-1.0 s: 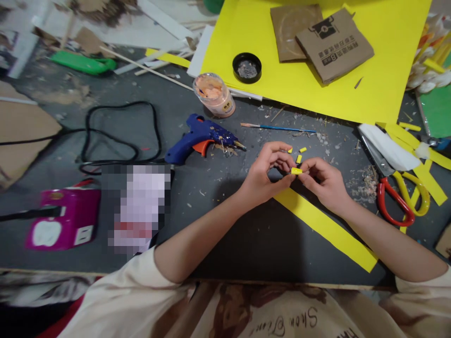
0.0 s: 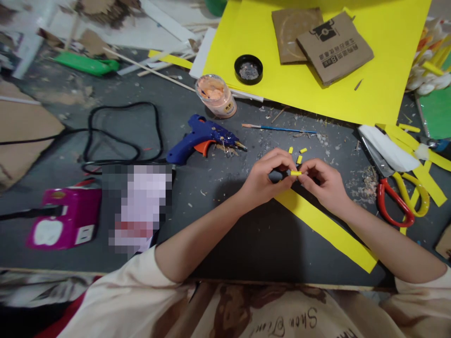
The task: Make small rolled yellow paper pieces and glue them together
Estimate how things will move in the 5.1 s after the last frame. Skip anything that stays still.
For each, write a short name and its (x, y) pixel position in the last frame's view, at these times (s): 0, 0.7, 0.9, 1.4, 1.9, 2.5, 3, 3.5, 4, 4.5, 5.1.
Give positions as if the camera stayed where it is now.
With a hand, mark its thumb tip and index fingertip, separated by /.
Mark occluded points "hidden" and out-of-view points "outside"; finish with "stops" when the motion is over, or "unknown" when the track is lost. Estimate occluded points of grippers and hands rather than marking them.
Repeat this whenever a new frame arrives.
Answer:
left hand: (298, 176)/(295, 175) (298, 176)/(295, 175) (298, 177)/(295, 175) (299, 176)/(287, 169) (298, 176)/(297, 175) stops

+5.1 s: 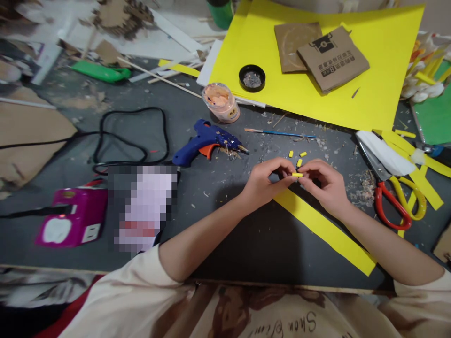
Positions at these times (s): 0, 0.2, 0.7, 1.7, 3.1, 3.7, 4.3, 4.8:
thin dark rolling tool: (285, 174) (285, 174) (286, 174) (284, 173) (283, 172) (276, 172) (279, 184) (279, 183)
left hand: (299, 176)/(294, 176) (299, 176)/(294, 176) (298, 178)/(293, 172) (296, 176)/(295, 175) (296, 175)/(292, 176) (289, 169)/(284, 180) (299, 178)/(288, 196) (296, 179)/(302, 177)
right hand: (298, 179)/(297, 174) (298, 178)/(297, 177) (301, 176)/(299, 175) (299, 178)/(299, 175) (297, 182)/(304, 179) (306, 174)/(311, 195) (293, 190)/(295, 188) (300, 179)/(298, 179)

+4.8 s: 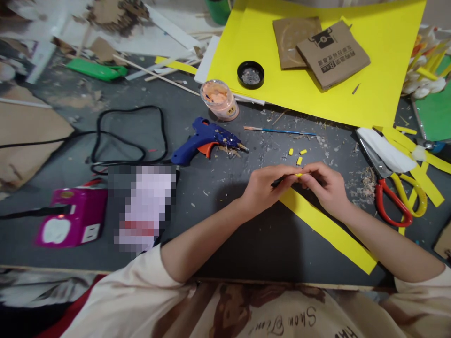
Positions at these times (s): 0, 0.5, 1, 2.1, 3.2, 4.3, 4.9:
longer yellow paper roll: (299, 176) (298, 177) (298, 179) (298, 179) (297, 176) (315, 156) (318, 153)
thin dark rolling tool: (279, 181) (284, 181) (289, 181) hidden (283, 179) hidden (269, 175)
left hand: (296, 177)/(302, 176) (299, 179)/(288, 187) (297, 182)/(295, 183) (298, 181)/(291, 189) (294, 179)/(293, 180) (291, 172)/(288, 179) (288, 164)/(276, 185)
right hand: (300, 177)/(298, 177) (300, 180)/(300, 192) (300, 178)/(302, 188) (300, 177)/(301, 189) (297, 178)/(297, 178) (315, 161)/(307, 162) (316, 160)/(312, 153)

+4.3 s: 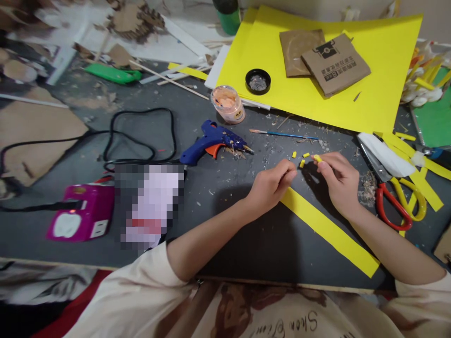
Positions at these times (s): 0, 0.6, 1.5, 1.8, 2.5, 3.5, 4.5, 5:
long yellow paper strip: (328, 229) (328, 229) (319, 218) (307, 220) (271, 218) (288, 188) (297, 243) (293, 245)
short yellow paper roll: (302, 163) (302, 163) (302, 163) (302, 163) (302, 163) hidden (314, 165) (300, 176)
thin dark rolling tool: hidden (273, 176) (271, 170) (275, 174) hidden (276, 174) (284, 181) (286, 184)
left hand: (294, 173)/(291, 180) (292, 166)/(279, 186) (289, 160)/(286, 170) (292, 167)/(290, 169) (277, 151)/(273, 153) (294, 169)/(290, 158) (300, 180)/(298, 165) (303, 183)/(300, 179)
right hand: (318, 164)/(310, 164) (318, 163)/(314, 156) (305, 173)/(306, 178) (298, 179)/(300, 181) (284, 233)/(272, 233) (298, 184)/(302, 196) (315, 171)/(313, 166) (303, 177)/(303, 176)

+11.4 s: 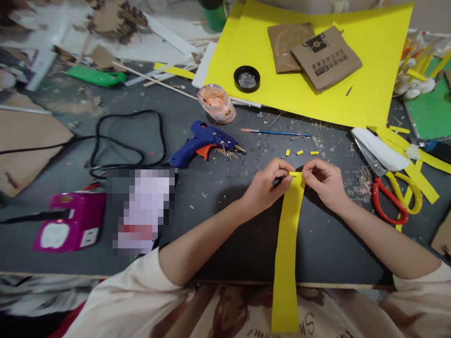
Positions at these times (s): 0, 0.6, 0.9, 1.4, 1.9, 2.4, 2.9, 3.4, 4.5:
long yellow paper strip: (287, 249) (287, 249) (287, 249) (286, 249) (286, 248) (286, 246) (268, 221) (287, 236) (291, 243)
thin dark rolling tool: (278, 181) (278, 181) (277, 181) (275, 179) (274, 180) (275, 178) (276, 176) (279, 182) (284, 172)
left hand: (291, 177)/(292, 175) (291, 177)/(291, 175) (291, 177)/(291, 175) (288, 174)/(289, 172) (286, 172)/(295, 176) (298, 194)/(312, 171) (291, 173)/(292, 157) (299, 180)/(296, 164) (291, 174)/(292, 177)
right hand: (302, 173)/(305, 179) (302, 173)/(304, 178) (302, 172)/(304, 178) (301, 173)/(305, 178) (300, 170)/(304, 175) (305, 165)/(307, 171) (308, 165)/(302, 164) (298, 174)/(299, 174) (290, 181)/(301, 184)

